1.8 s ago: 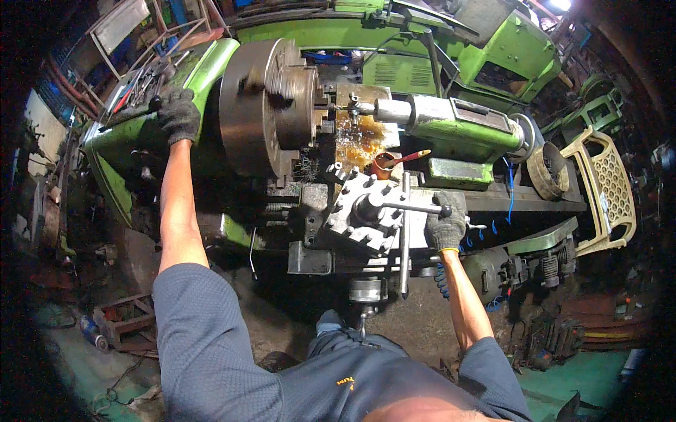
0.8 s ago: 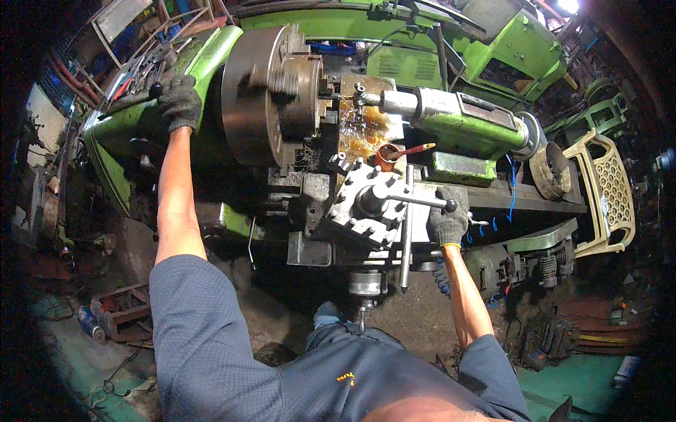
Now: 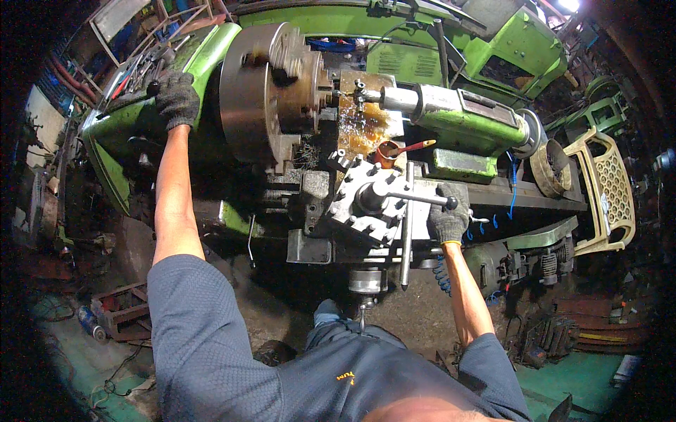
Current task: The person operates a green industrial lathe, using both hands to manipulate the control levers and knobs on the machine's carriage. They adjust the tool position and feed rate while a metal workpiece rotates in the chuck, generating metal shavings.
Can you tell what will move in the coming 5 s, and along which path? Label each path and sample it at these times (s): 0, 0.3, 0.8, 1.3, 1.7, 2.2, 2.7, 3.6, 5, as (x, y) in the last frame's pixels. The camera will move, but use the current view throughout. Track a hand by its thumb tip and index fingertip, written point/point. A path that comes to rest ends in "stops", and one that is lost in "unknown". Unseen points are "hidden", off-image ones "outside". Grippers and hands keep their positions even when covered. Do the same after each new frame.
left hand: (186, 85)/(189, 78) (186, 85)/(190, 79) (185, 85)/(189, 78) (185, 86)/(189, 78) (185, 85)/(188, 78) (186, 84)/(188, 78) (186, 85)/(189, 78) (185, 85)/(188, 81) (160, 82)/(151, 88)

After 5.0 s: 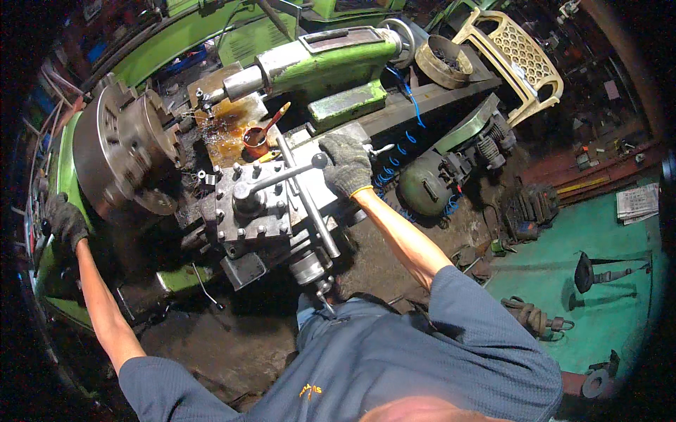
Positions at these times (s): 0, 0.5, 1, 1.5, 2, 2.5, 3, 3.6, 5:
blue air blow gun: (394, 74) (394, 74) (394, 74) (394, 74) (394, 74) (394, 74) (411, 85) (405, 78) (258, 92)
green lathe tailstock: (330, 61) (330, 61) (330, 61) (330, 61) (334, 64) (346, 60) (351, 53) stops
left hand: (55, 205)/(52, 216) (58, 197)/(57, 203) (65, 181)/(59, 197) (115, 218)/(111, 209) (341, 167)/(327, 170) (338, 187)/(332, 189) (298, 201)/(291, 197) (304, 151)/(305, 161) (299, 141)/(291, 160)
right hand: (325, 155)/(326, 144) (331, 156)/(329, 143) (339, 154)/(338, 141) (332, 144)/(332, 133) (411, 35)/(426, 37) (418, 37)/(423, 39) (413, 73)/(410, 67) (388, 92)/(391, 92) (270, 107)/(270, 97)

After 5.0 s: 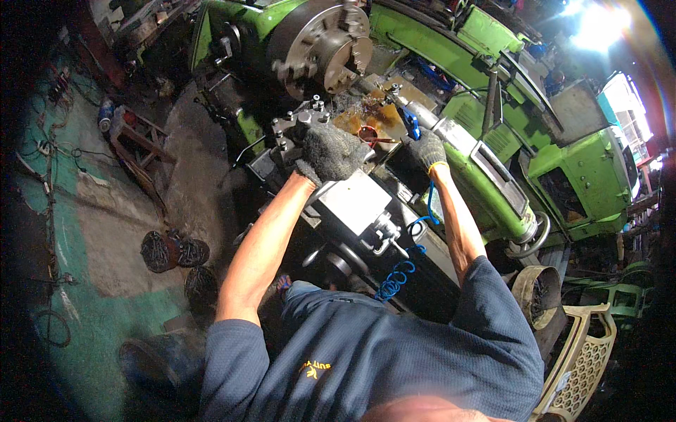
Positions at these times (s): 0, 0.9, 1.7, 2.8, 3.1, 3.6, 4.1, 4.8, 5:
blue air blow gun: (410, 121) (418, 112) (402, 102) (399, 102) (388, 99) (435, 150) (503, 305) (498, 276) (499, 264)
left hand: (367, 153)/(351, 154) (370, 151)/(349, 155) (363, 155)/(348, 155) (351, 156)/(345, 148) (353, 159)/(348, 155) (354, 153)/(348, 153) (344, 152)/(341, 150) (281, 152)/(280, 133) (240, 158)/(237, 150)
right hand: (402, 137)/(413, 136) (405, 127)/(418, 125) (390, 120)/(401, 117) (386, 115)/(392, 119) (381, 114)/(388, 123) (424, 169)/(435, 165) (492, 297)/(492, 298) (486, 282)/(491, 287) (478, 270)/(484, 271)

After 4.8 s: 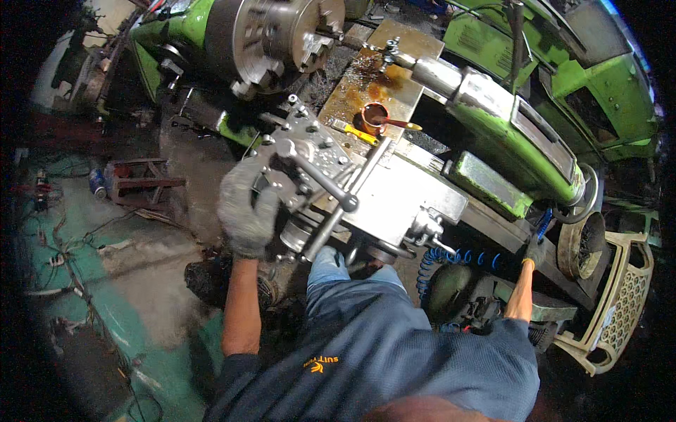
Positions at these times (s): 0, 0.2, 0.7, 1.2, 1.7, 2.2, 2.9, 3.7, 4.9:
red-handled brush: (398, 123) (398, 123) (398, 123) (394, 120) (379, 121) (400, 108) (394, 63) (398, 120) (398, 120)
thin bent metal control lever: (242, 155) (242, 154) (251, 161) (242, 138) (241, 136) (242, 137) (237, 140) stops
left hand: (274, 189)/(263, 168) (240, 178)/(233, 170) (252, 179)/(246, 181) (237, 154)/(237, 154) (236, 143)/(232, 146) (236, 147)/(238, 147) (251, 221)/(252, 218) (268, 169)/(266, 150) (309, 176)/(313, 158)
right hand: (534, 231)/(539, 235) (526, 233)/(532, 231) (416, 143)/(428, 129) (400, 122)/(404, 117) (385, 131)/(378, 119) (418, 106)/(420, 104) (407, 66)/(417, 64) (530, 218)/(536, 209) (529, 230)/(528, 230)

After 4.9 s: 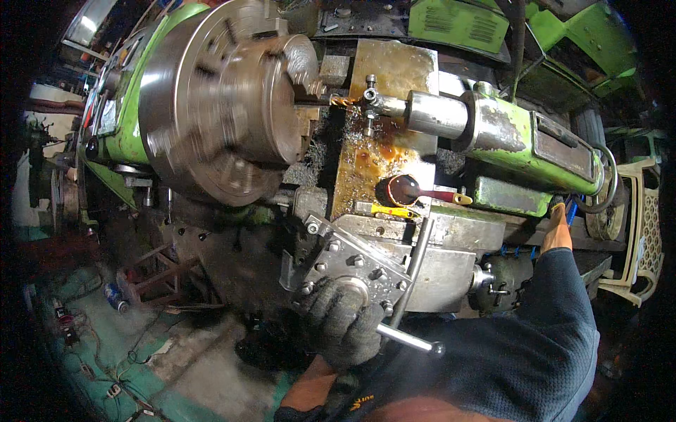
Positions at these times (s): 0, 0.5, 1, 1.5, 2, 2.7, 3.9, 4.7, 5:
green lathe tailstock: (534, 146) (527, 147) (526, 147) (556, 190) (556, 190) (556, 190) (523, 147) (522, 141) (524, 139)
left hand: (373, 311)/(375, 300) (370, 309)/(378, 301) (355, 301)/(370, 292) (363, 264)/(354, 252) (358, 267)/(354, 256) (319, 262)/(313, 249) (324, 254)/(309, 249) (322, 258)/(316, 249) (326, 261)/(319, 248)
right hand: (553, 211)/(552, 210) (549, 202)/(548, 201) (539, 207)/(538, 203) (460, 351)/(462, 346) (479, 320)/(481, 317) (548, 222)/(548, 208) (528, 178)/(534, 177) stops

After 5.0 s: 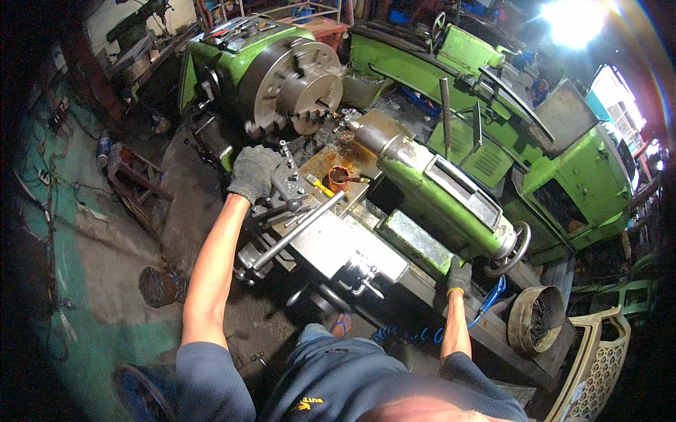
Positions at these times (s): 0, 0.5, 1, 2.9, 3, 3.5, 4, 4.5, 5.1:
left hand: (272, 177)/(275, 165) (271, 174)/(275, 165) (272, 173)/(275, 164) (274, 171)/(278, 163) (274, 171)/(279, 164) (275, 173)/(276, 164) (275, 174)/(275, 164) (280, 172)/(274, 166) (285, 170)/(277, 164)

